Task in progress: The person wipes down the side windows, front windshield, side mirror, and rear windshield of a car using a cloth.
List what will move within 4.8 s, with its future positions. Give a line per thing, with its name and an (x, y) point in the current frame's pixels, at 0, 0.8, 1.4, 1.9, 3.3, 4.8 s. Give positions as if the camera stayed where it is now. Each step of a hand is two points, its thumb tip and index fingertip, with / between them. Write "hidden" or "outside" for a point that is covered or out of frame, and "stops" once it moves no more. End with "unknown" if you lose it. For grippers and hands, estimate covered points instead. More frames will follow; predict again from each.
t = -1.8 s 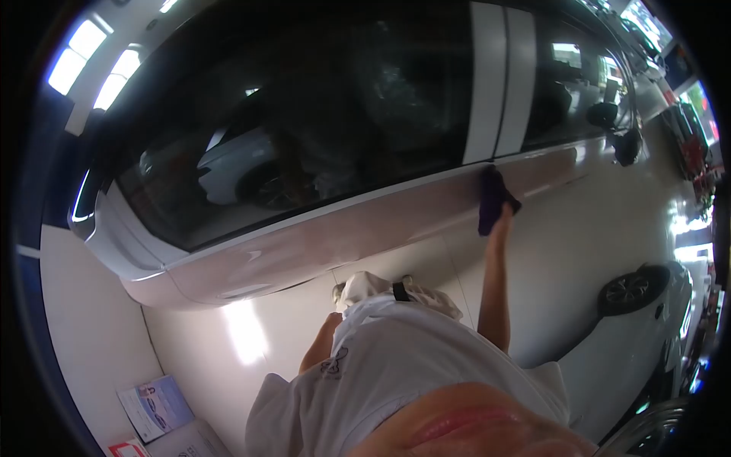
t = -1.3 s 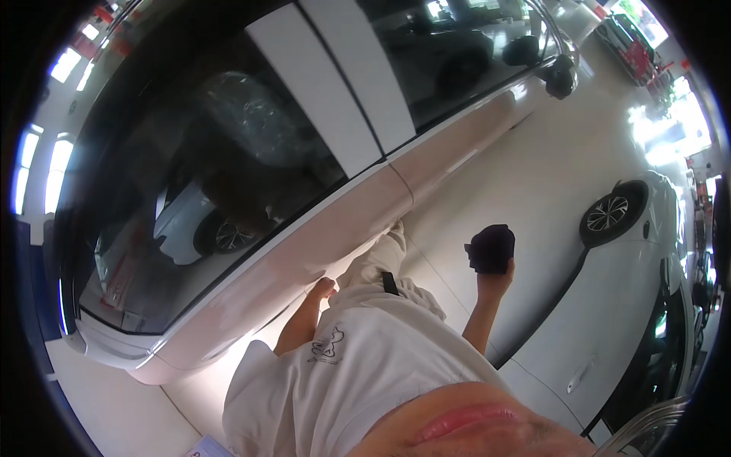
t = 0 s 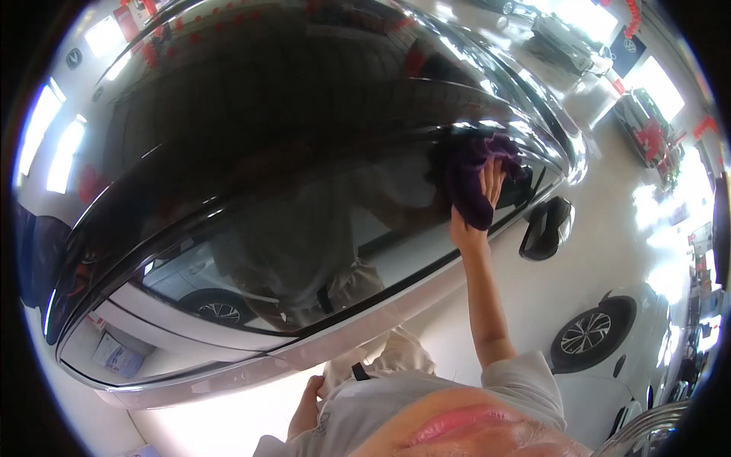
purple cleaning cloth: (476, 175) (537, 189) (201, 307) (351, 282) (338, 329) (469, 346)
left hand: (327, 382)/(324, 381) (353, 356)/(355, 358) (306, 428)/(312, 426) (306, 390)/(311, 389) (319, 411)/(324, 410) (347, 372)/(344, 373)
right hand: (451, 201)/(473, 166) (523, 191)/(526, 187) (199, 315)/(177, 282) (337, 297)/(334, 266) (318, 344)/(330, 318) (496, 342)/(477, 331)

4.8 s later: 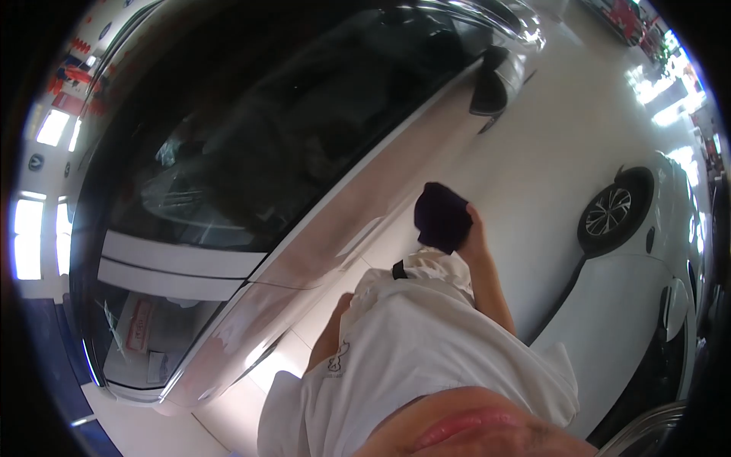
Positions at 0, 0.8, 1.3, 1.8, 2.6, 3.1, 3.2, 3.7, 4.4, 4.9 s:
purple cleaning cloth: (441, 217) (537, 104) (495, 60) (509, 122) (474, 58) (462, 101) (469, 89) (471, 71) (475, 115) (523, 50)
left hand: (355, 295)/(354, 297) (461, 111)/(458, 105) (459, 111)/(461, 107) (452, 113)/(452, 114) (472, 122)/(469, 120) (462, 134)/(455, 128) (461, 129)/(455, 121) (470, 116)/(470, 113) (459, 150)/(451, 137) (482, 68)/(465, 70)
right hand: (470, 204)/(446, 198) (545, 112)/(536, 106) (488, 87)/(480, 57) (522, 132)/(502, 120) (471, 50)/(473, 57) (465, 94)/(465, 107) (470, 75)/(469, 89) (466, 61)/(466, 71) (461, 122)/(466, 129) (526, 25)/(511, 33)

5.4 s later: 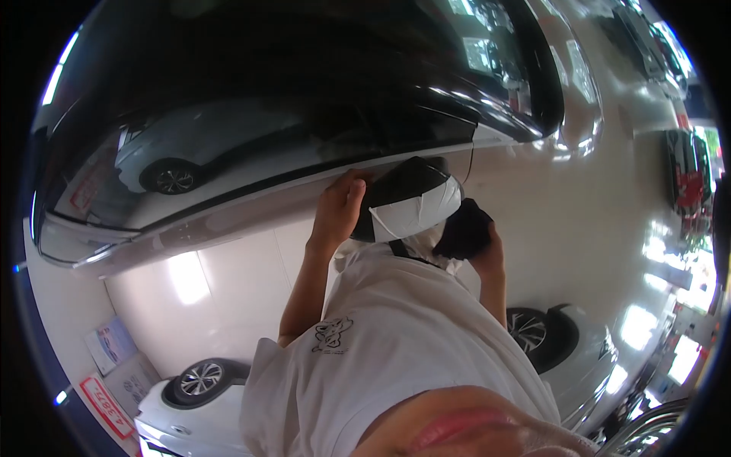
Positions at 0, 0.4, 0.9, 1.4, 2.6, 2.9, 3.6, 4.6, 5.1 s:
purple cleaning cloth: (465, 231) (474, 239) (475, 251) (474, 230) (461, 213) (467, 222) (453, 223) (467, 240) (461, 226)
left hand: (364, 180)/(369, 177) (364, 194)/(361, 177) (442, 240)/(442, 210) (440, 230)/(433, 214) (451, 186)/(454, 165) (454, 200)/(451, 186) (438, 227)/(439, 203) (392, 175)/(383, 151) (366, 197)/(372, 183)
right hand: (495, 220)/(472, 209) (506, 237)/(486, 225) (525, 262)/(496, 239) (507, 234)/(484, 221) (474, 231)/(463, 212) (476, 246)/(473, 229) (476, 246)/(486, 236) (482, 273)/(469, 223) (469, 233)/(463, 220)

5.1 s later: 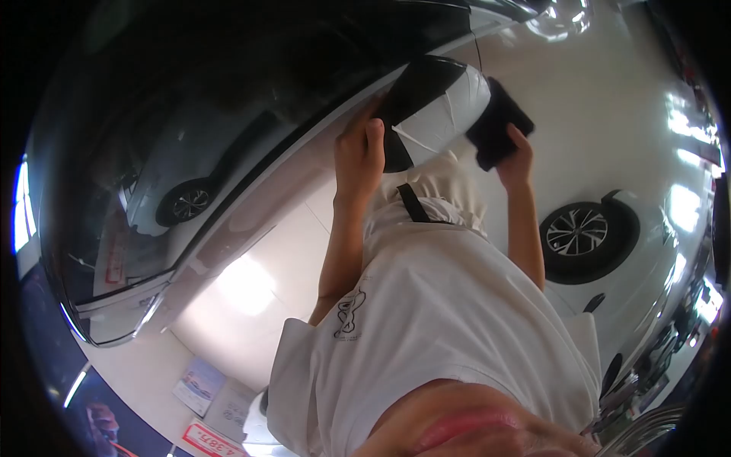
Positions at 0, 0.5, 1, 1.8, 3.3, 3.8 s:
purple cleaning cloth: (499, 123) (426, 169) (483, 156) hidden hidden outside
left hand: (379, 119)/(381, 103) (379, 119)/(380, 112) (376, 118)/(378, 116) (367, 121)/(372, 114) (352, 129)/(369, 117) (352, 127)/(371, 121)
right hand: (511, 128)/(498, 116) (443, 132)/(420, 118) (514, 153)/(494, 138) unknown

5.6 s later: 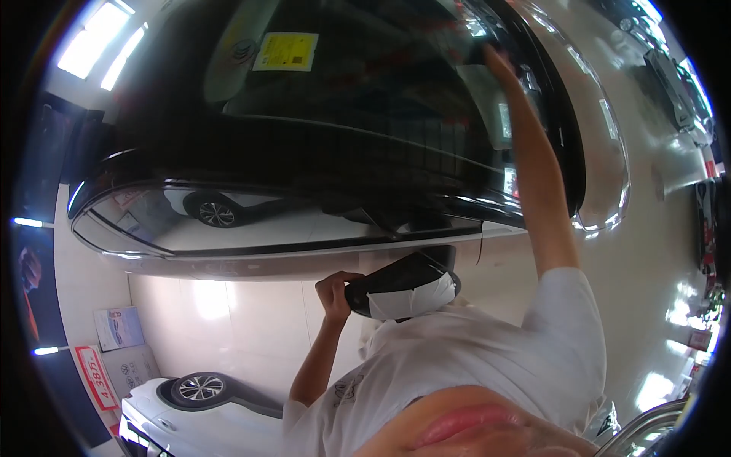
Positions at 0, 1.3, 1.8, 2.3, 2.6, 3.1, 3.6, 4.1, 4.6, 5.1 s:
purple cleaning cloth: (484, 50) (522, 85) outside (484, 60) (535, 90) outside outside (514, 47) outside outside
left hand: (339, 278)/(358, 277) (336, 275)/(356, 276) (333, 275)/(355, 274) (340, 283)/(358, 286) (334, 279)/(352, 284) (320, 282)/(341, 283) (313, 289)/(333, 287) (345, 300)/(334, 283) (345, 298)/(335, 284) (348, 296)/(338, 287)
right hand: (476, 55)/(486, 47) (522, 67)/(532, 76) (231, 7)/outside (483, 46)/(487, 43) (535, 84)/(543, 90) outside outside (509, 33)/(521, 38) outside outside

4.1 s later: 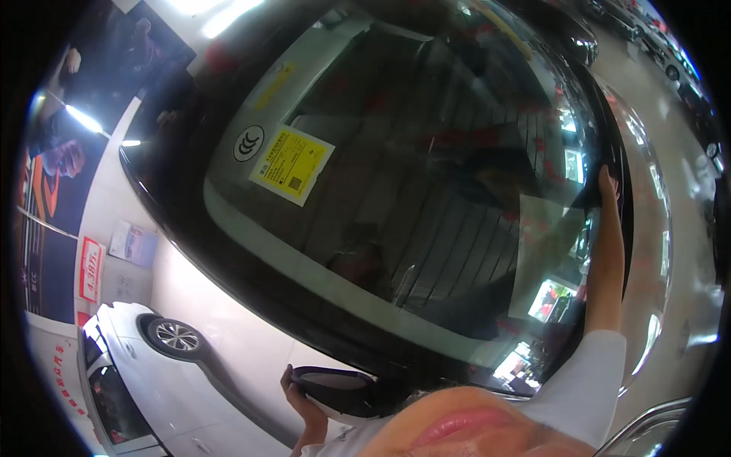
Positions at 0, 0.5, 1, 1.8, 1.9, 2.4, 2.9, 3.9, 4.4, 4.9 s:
purple cleaning cloth: (600, 176) (327, 6) (535, 53) (441, 28) (424, 26) (571, 245) (569, 408) (655, 430) (677, 374) (701, 324)
right hand: (600, 158)/(610, 167) (276, 14)/(286, 1) (537, 61)/(544, 63) unknown

